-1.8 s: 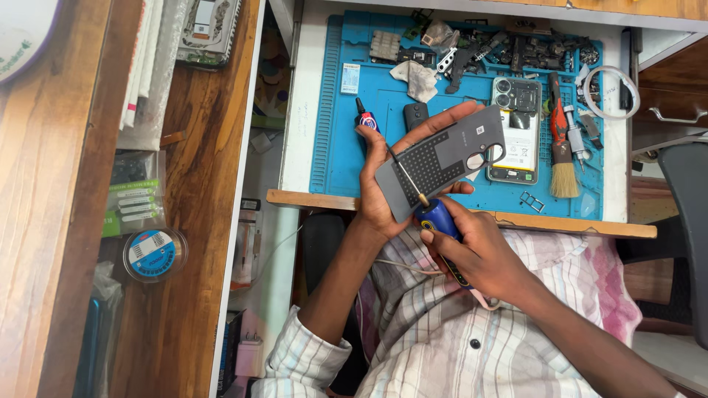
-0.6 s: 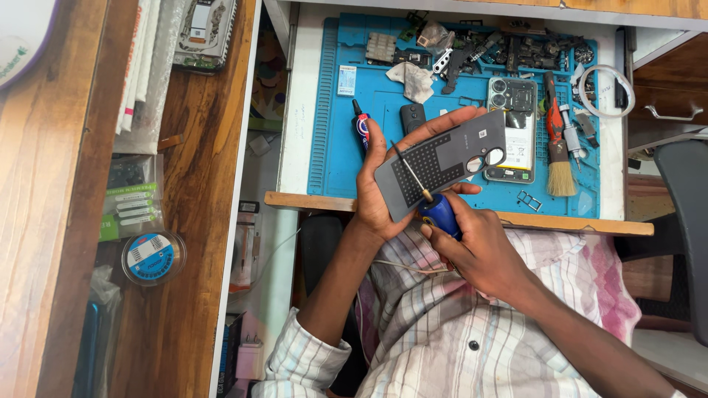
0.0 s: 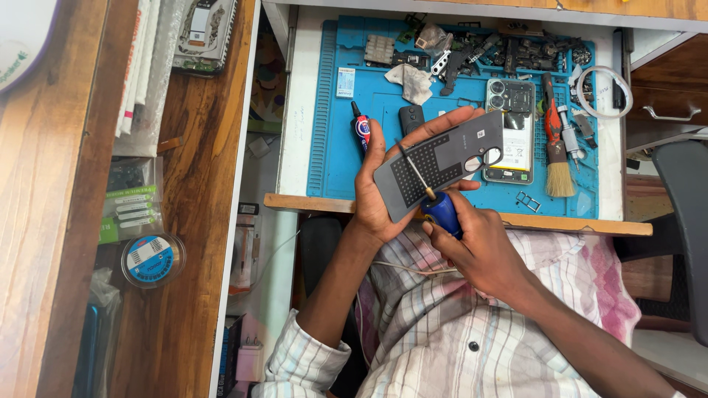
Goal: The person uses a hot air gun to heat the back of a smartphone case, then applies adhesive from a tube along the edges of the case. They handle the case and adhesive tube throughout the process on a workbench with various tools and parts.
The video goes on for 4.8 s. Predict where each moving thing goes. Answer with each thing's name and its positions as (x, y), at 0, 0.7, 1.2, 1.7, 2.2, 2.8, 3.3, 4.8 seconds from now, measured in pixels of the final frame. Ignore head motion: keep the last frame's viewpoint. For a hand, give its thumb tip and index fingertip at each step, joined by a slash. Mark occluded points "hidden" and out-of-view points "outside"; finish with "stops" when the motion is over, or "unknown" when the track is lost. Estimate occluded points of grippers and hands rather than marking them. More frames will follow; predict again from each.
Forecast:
gray phone back cover: (439, 164) (441, 162) (443, 161) (440, 160) (441, 159) (437, 159) (442, 155) (457, 149)
blue corded electric tool: (442, 216) (445, 213) (448, 212) (455, 206) (457, 205) (463, 200) (463, 201) (479, 192)
left hand: (364, 120)/(461, 116) (399, 149)/(459, 103) (399, 153)/(458, 106) (396, 156)/(455, 103) (397, 157)/(459, 104) (389, 160)/(448, 107) (391, 157)/(450, 108) (439, 153)/(453, 120)
right hand: (425, 228)/(429, 206) (428, 224)/(434, 205) (430, 221)/(436, 201) (439, 215)/(445, 197) (443, 213)/(450, 195) (450, 210)/(456, 187) (451, 212)/(451, 190) (463, 201)/(470, 185)

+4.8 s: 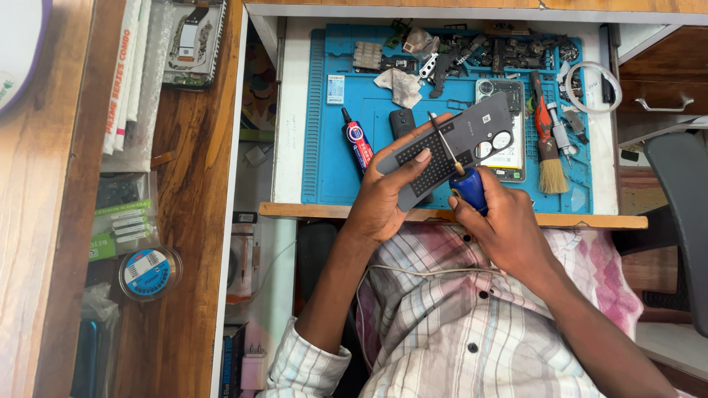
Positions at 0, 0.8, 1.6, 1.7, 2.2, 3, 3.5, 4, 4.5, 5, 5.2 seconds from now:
blue corded electric tool: (470, 190) (475, 188) (483, 185) (492, 180) (480, 188) (481, 187) (482, 187) (469, 189) (489, 183) stops
right hand: (455, 200)/(461, 184) (459, 197)/(471, 184) (463, 191)/(479, 184) (471, 185)/(483, 179) (462, 197)/(474, 179) (464, 196)/(474, 184) (464, 193)/(473, 186) (455, 197)/(456, 180) (471, 189)/(477, 182) (469, 196)/(481, 174) (469, 196)/(481, 176)

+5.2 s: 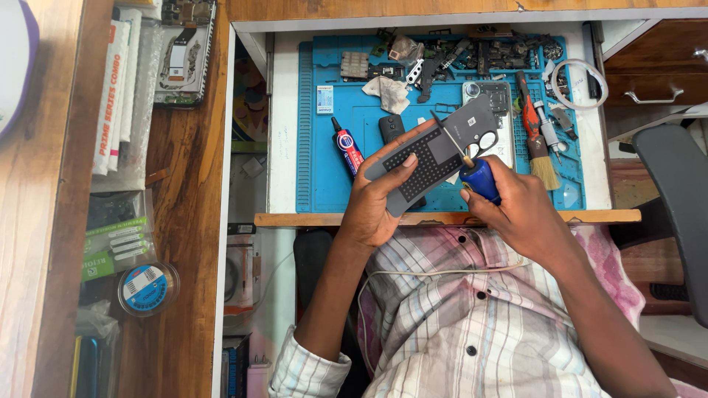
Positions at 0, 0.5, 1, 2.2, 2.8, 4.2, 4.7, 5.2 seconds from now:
gray phone back cover: (433, 154) (433, 153) (432, 151) (411, 194) (416, 202) (406, 195) (410, 194) (413, 198)
blue corded electric tool: (480, 182) (482, 181) (491, 173) (489, 189) (477, 191) (471, 199) (463, 196) (460, 199)
left hand: (414, 158)/(427, 128) (415, 158)/(428, 127) (414, 159)/(427, 126) (387, 134)/(441, 121) (394, 138)/(452, 138) (366, 134)/(434, 127) (400, 142)/(433, 124) (409, 147)/(440, 130)
right hand: (462, 195)/(473, 174) (464, 191)/(470, 170) (475, 182)/(482, 174) (469, 204)/(466, 174) (461, 208)/(471, 180) (462, 222)/(461, 188) (448, 213)/(458, 187) (442, 215)/(449, 175)

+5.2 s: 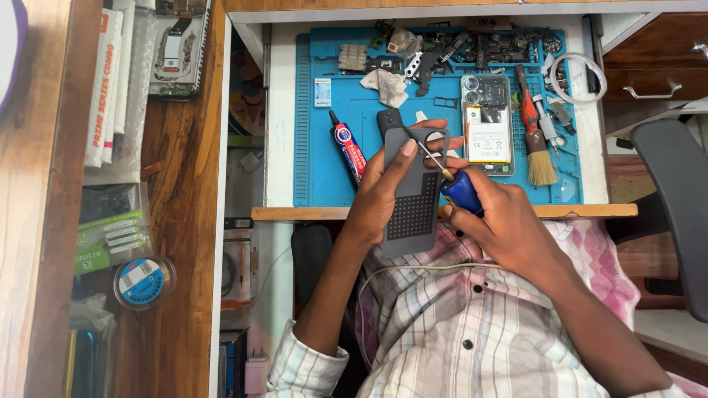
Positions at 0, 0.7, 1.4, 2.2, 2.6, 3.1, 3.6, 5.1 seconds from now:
gray phone back cover: (414, 191) (415, 198) (411, 188) (396, 178) (376, 187) (393, 182) (381, 169) (381, 169)
blue corded electric tool: (461, 193) (469, 193) (469, 190) (521, 184) (567, 166) (512, 193) (500, 179) (518, 177)
left hand: (410, 140)/(442, 123) (416, 148)/(449, 134) (406, 142)/(431, 117) (379, 132)/(402, 101) (372, 138)/(344, 117) (394, 138)/(388, 121) (494, 84)/(509, 86) (496, 75)/(490, 65)
right hand: (442, 209)/(450, 169) (455, 215)/(455, 169) (454, 204)/(463, 181) (502, 168)/(497, 154) (609, 112)/(560, 112) (503, 143)/(483, 162) (497, 134)/(475, 122) (499, 133)/(499, 159)

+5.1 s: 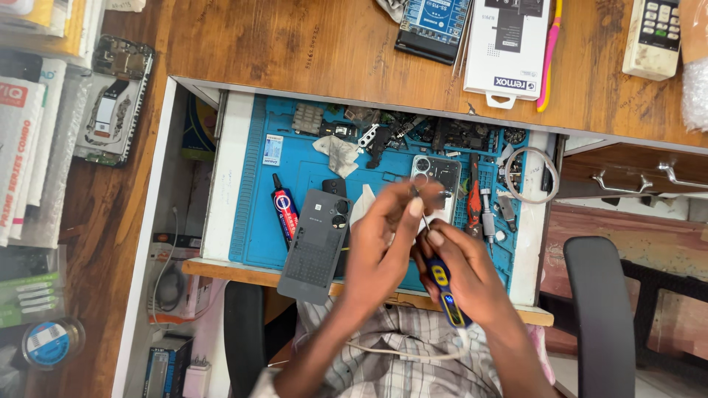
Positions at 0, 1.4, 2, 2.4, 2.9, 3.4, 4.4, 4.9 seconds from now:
gray phone back cover: (315, 245) (315, 245) (315, 245) (315, 245) (315, 245) (315, 245) (298, 247) (382, 210)
blue corded electric tool: (444, 285) hidden (513, 365) outside (437, 247) (191, 116) (268, 29) (265, 51)
left hand: (420, 202)/(422, 181) outside/(365, 387) (382, 290)/(382, 280) (528, 206)/(557, 176) (401, 309)/(362, 225) (191, 154)/(173, 113) (258, 50)/(246, 9) (316, 160)/(306, 119)
right hand: (435, 233)/(432, 258) outside (487, 298)/(487, 326) (467, 364)/outside (445, 235)/(464, 158) (325, 230)/(334, 176) (307, 258)/(336, 194) (399, 205)/(402, 173)

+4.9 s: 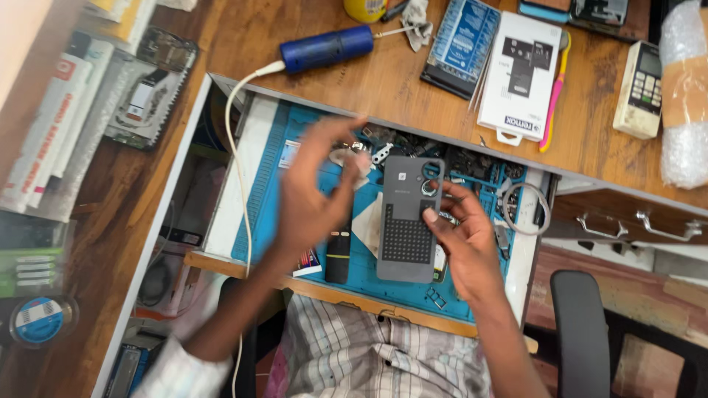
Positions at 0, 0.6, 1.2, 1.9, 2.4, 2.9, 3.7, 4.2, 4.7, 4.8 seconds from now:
gray phone back cover: (409, 219) (439, 334) (245, 247) (377, 191) (428, 229) (456, 228) (448, 238) (448, 237) (453, 240) (453, 245)
red and blue adhesive tube: (308, 261) (308, 261) (346, 219) (508, 233) (569, 224) (545, 228) (516, 248) (522, 250) (526, 254) (521, 256)
left hand: (358, 163)/(355, 123) (410, 341)/(433, 289) (247, 273)/(289, 231) (374, 182)/(392, 184) (450, 227)/(438, 156) (394, 177)/(469, 148) (388, 173)/(468, 161) (387, 178)/(471, 163) (392, 182)/(473, 160) (394, 181)/(472, 164)
right hand: (425, 217)/(430, 187) (485, 219)/(494, 205) (307, 248)/(319, 220) (482, 262)/(489, 228) (551, 243)/(560, 204) (578, 252)/(539, 204) (539, 268)/(505, 223) (547, 270)/(513, 225) stops

